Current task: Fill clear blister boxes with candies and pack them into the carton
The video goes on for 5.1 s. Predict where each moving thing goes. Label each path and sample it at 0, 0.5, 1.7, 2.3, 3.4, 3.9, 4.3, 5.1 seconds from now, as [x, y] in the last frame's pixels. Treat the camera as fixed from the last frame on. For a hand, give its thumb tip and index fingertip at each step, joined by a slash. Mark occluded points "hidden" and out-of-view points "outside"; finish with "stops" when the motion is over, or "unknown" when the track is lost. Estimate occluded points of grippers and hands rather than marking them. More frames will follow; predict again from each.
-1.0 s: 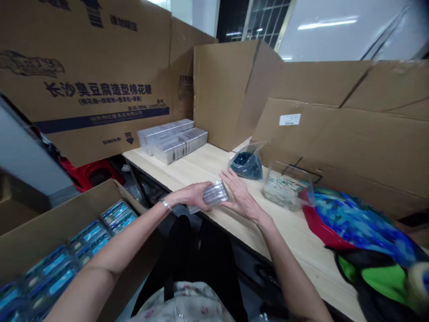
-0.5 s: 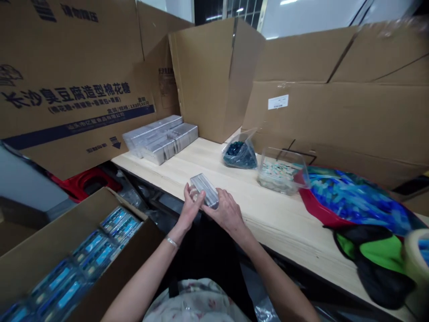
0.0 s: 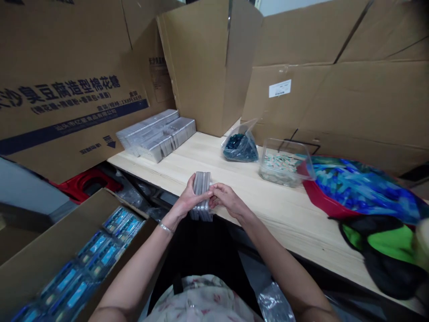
stack of clear blister boxes: [202, 194] [204, 193] [205, 193] [201, 196] [188, 186] stops
left hand: [212, 192]/[195, 174] [214, 191]/[198, 173] [214, 191]/[198, 173] [208, 190]/[196, 174] [196, 181]/[179, 171] stops
right hand: [209, 189]/[210, 192] [212, 184]/[213, 189] [212, 183]/[213, 186] [226, 173]/[226, 174] [195, 174]/[196, 179] [195, 173]/[196, 177] [194, 172]/[196, 175] [209, 161]/[210, 164]

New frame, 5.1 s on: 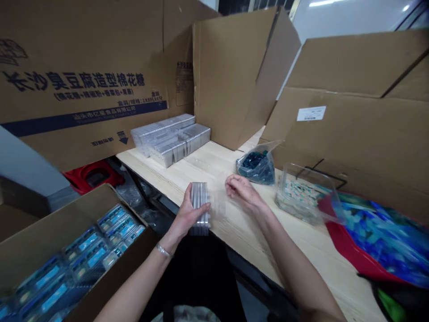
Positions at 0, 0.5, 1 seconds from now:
clear blister box: [219, 200] [191, 175] hidden
right hand: [227, 181]/[227, 183] [183, 175]/[183, 175] [204, 178]/[210, 184]

